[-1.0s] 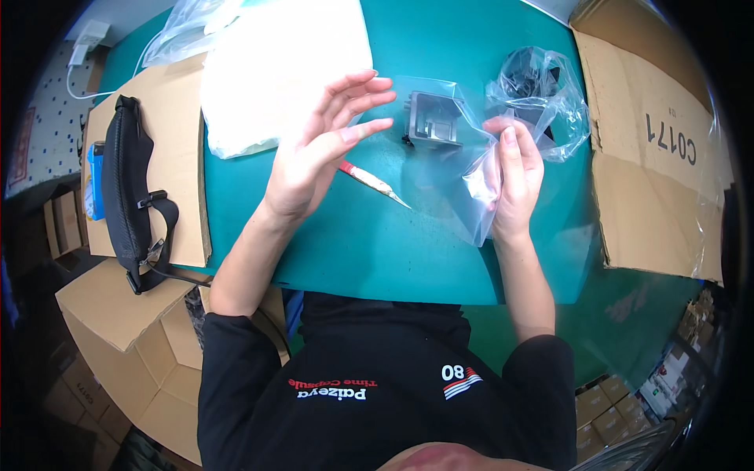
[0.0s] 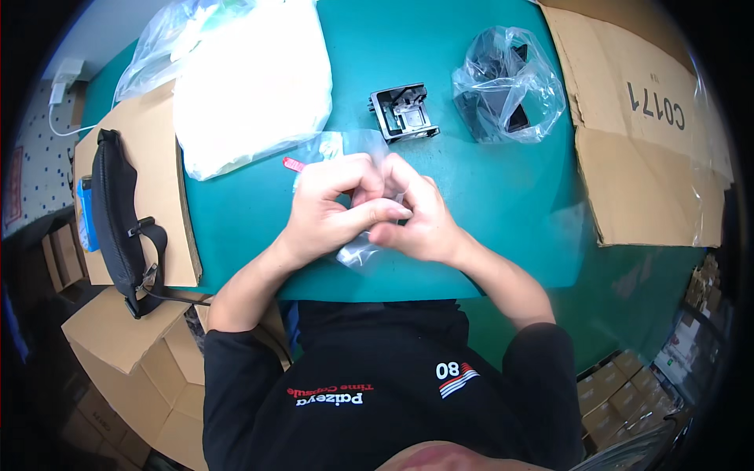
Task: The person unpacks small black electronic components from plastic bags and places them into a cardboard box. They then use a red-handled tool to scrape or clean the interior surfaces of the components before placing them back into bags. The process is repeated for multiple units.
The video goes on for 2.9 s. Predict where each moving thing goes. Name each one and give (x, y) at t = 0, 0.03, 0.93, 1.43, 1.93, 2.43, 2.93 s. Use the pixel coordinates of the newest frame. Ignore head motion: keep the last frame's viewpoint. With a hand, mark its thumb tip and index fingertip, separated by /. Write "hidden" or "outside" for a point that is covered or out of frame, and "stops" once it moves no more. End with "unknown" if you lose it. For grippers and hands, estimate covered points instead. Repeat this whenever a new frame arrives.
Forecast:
empty clear plastic bag: (357, 194) (359, 198) (376, 182) (385, 178) (388, 170) (387, 176) (380, 150)
left hand: (381, 197)/(359, 199) (392, 204)/(370, 204) (363, 165)/(343, 173) (371, 178)/(363, 155) (369, 177)/(361, 149) (361, 170)/(360, 157) (322, 141)/(312, 138)
right hand: (358, 227)/(378, 195) (354, 225)/(377, 200) (393, 173)/(403, 162) (405, 161)/(421, 169) (401, 167)/(413, 145) (406, 173)/(418, 170) (431, 142)/(453, 154)

